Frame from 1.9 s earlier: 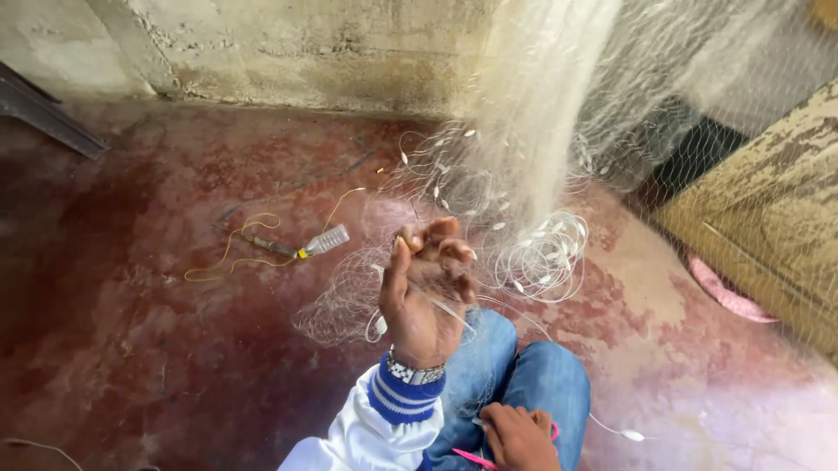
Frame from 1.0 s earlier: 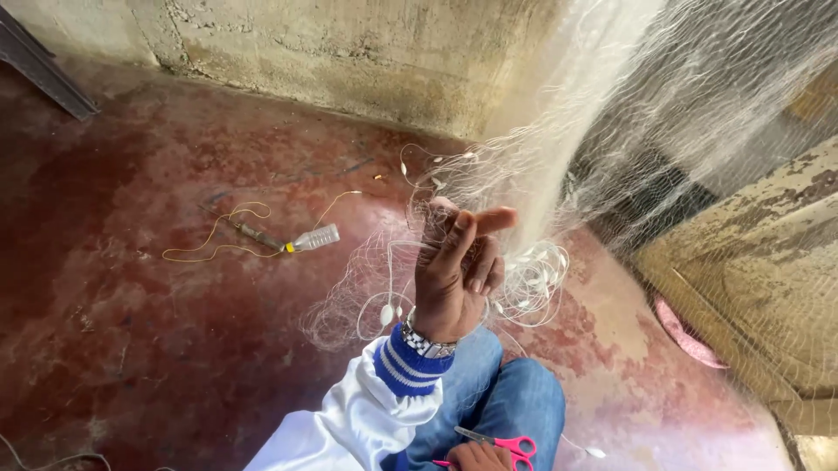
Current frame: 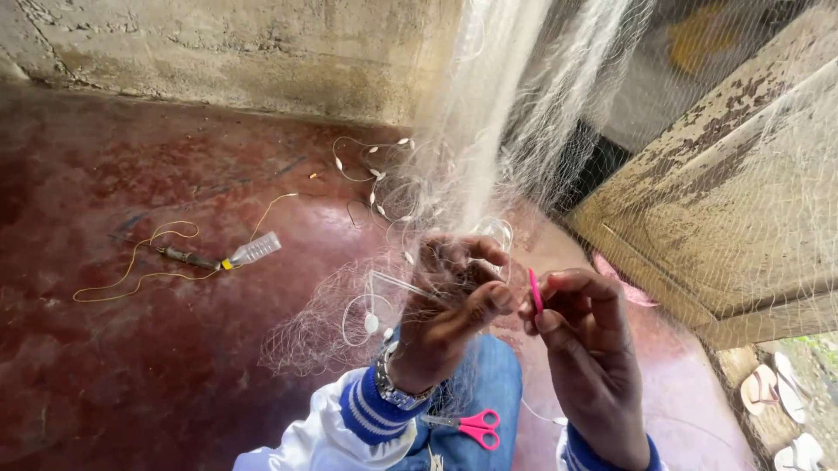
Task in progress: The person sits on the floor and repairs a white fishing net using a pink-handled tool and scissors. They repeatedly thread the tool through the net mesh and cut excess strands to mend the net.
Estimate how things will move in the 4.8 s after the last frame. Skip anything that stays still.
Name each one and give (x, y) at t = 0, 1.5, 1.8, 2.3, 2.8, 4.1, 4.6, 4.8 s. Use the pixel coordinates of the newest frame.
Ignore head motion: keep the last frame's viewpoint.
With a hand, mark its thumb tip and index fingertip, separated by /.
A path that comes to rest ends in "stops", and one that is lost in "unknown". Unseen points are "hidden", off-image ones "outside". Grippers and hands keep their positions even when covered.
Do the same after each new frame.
white fishing net: (465, 203) (476, 209) (478, 209) (475, 188) (481, 192) (482, 186) stops
pink netting needle: (536, 294) (584, 355) (561, 346) (607, 307) (620, 326) (570, 255) (552, 239) (538, 237)
left hand: (502, 288)/(475, 264) (502, 295)/(460, 262) (502, 290)/(462, 263) (497, 230)/(468, 222) (522, 259)/(483, 232) (512, 241)/(477, 225) (523, 245)/(492, 224) (521, 239)/(496, 222)
right hand: (549, 322)/(558, 288) (548, 333)/(542, 315) (523, 307)/(525, 299) (559, 277)/(558, 273) (580, 271)/(588, 267) (568, 271)/(563, 237) (550, 261)/(579, 212) (535, 247)/(532, 217)

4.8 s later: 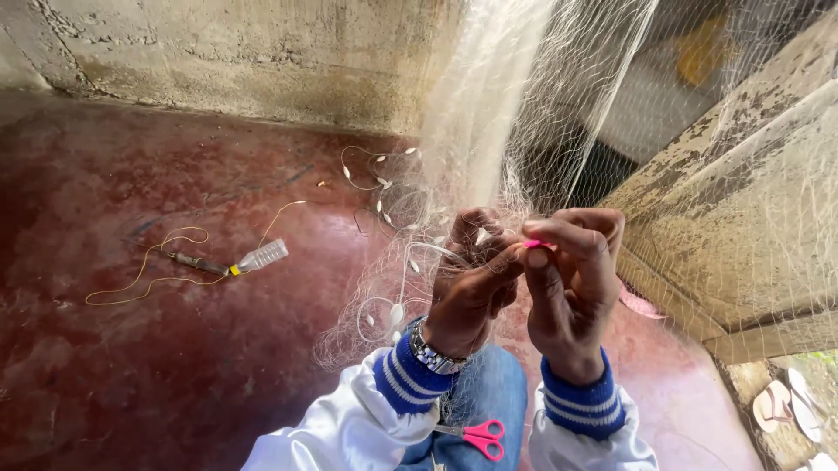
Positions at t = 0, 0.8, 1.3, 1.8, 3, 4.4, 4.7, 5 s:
pink netting needle: (538, 245) (536, 312) (590, 313) (637, 444) (524, 260) (758, 354) (635, 400) (579, 361)
left hand: (523, 247)/(498, 230) (516, 251)/(494, 239) (516, 261)/(475, 232) (522, 271)/(486, 255) (476, 241)/(464, 250) (473, 240)/(462, 246) (473, 248)/(459, 250) (450, 252)/(440, 247)
right hand: (535, 254)/(532, 225) (546, 292)/(528, 291) (591, 328)/(573, 302) (622, 445)/(591, 421) (531, 267)/(533, 252) (813, 395)/(803, 342) (640, 412)/(619, 393) (575, 368)/(563, 344)

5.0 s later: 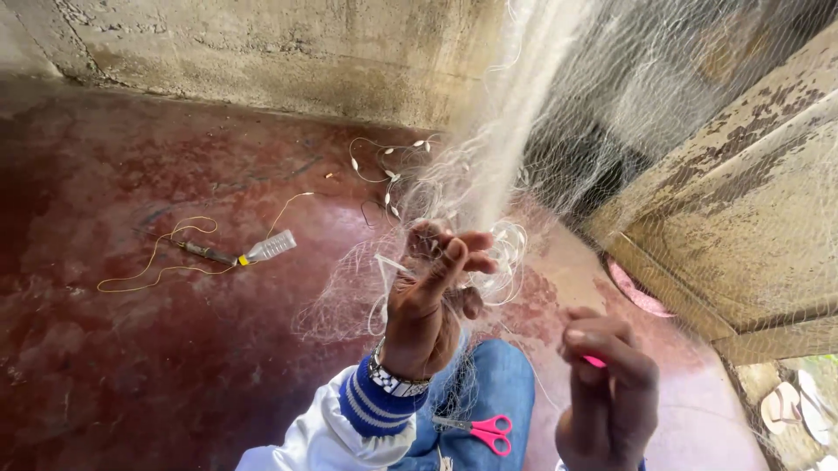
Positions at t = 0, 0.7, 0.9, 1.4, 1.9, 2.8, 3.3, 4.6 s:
pink netting needle: (594, 361) (508, 292) (527, 302) (519, 292) (520, 289) (712, 395) (633, 394) (685, 296)
left hand: (461, 246)/(450, 241) (476, 262)/(463, 263) (480, 259)/(469, 255) (477, 249)/(465, 251) (510, 273)/(491, 256) (456, 245)/(466, 274) (502, 260)/(488, 271) (491, 273)/(475, 261)
right hand: (591, 369)/(578, 343) (514, 301)/(515, 277) (520, 308)/(527, 272) (528, 304)/(523, 282) (515, 298)/(511, 276) (749, 425)/(708, 398) (621, 388)/(578, 372) (754, 308)/(705, 279)

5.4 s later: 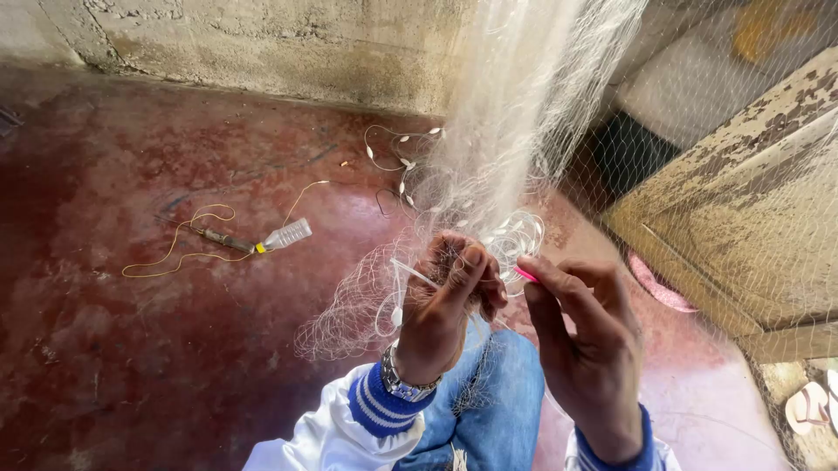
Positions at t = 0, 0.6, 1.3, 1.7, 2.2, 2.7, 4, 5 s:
pink netting needle: (529, 276) (500, 294) (713, 398) (578, 254) (569, 247) (476, 371) (657, 443) (561, 265)
left hand: (475, 251)/(480, 266) (516, 274)/(514, 275) (522, 285)/(497, 288) (511, 280)/(486, 275) (510, 289)/(498, 283) (524, 280)/(510, 284) (531, 277)/(510, 280) (513, 267)/(508, 277)
right hand: (534, 291)/(528, 262) (504, 300)/(506, 276) (714, 402)/(682, 390) (584, 267)/(575, 241) (553, 262)/(573, 225) (460, 385)/(448, 367) (660, 458)/(639, 418) (560, 279)/(558, 255)

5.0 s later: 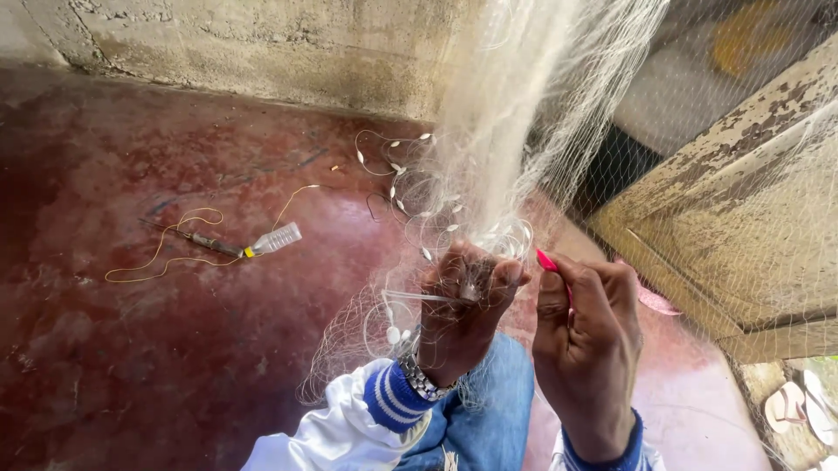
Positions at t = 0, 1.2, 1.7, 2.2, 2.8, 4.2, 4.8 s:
white fishing net: (490, 199) (480, 194) (516, 240) (509, 220) (552, 195) (487, 237) (508, 169)
pink netting needle: (550, 264) (685, 356) (608, 370) (440, 277) (399, 257) (403, 270) (430, 234)
left hand: (503, 267)/(499, 276) (514, 262)/(484, 270) (490, 275)/(495, 275) (432, 256)/(442, 267) (379, 229)/(382, 239) (395, 248)/(388, 256) (407, 211)/(420, 218)
right hand: (549, 278)/(546, 254) (681, 352)/(673, 338) (608, 376)/(634, 360) (568, 385)/(570, 382) (444, 425)/(451, 435) (430, 430)/(434, 440) (430, 365)/(431, 366)

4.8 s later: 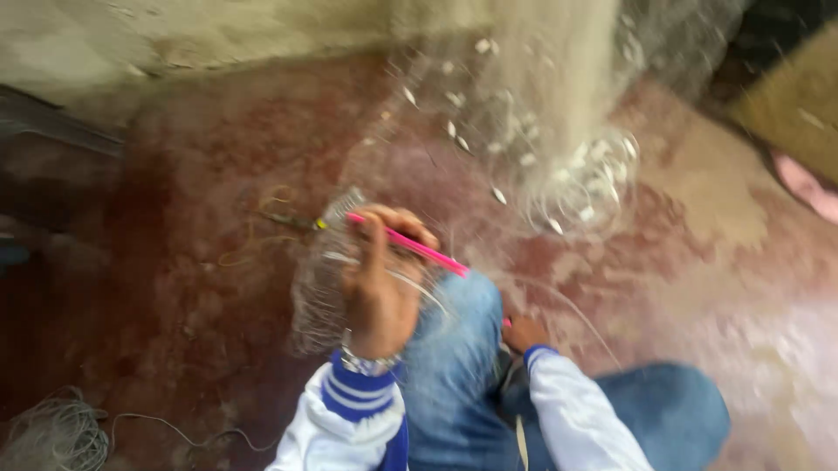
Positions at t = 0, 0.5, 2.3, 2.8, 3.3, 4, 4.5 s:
white fishing net: (511, 124) (560, 20) (458, 166) (482, 198) (524, 178) (494, 186) (491, 194)
pink netting needle: (407, 243) (444, 165) (356, 308) (366, 359) (374, 338) (399, 371) (400, 373)
pink-handled scissors: (507, 323) (488, 323) hidden (655, 405) (582, 418) (547, 334) (541, 314)
left hand: (368, 221)/(390, 223) (411, 145)/(431, 158) (296, 281)/(342, 280) (309, 332)/(354, 335) (315, 310)/(358, 315) (352, 336)/(388, 346) (357, 337)/(391, 350)

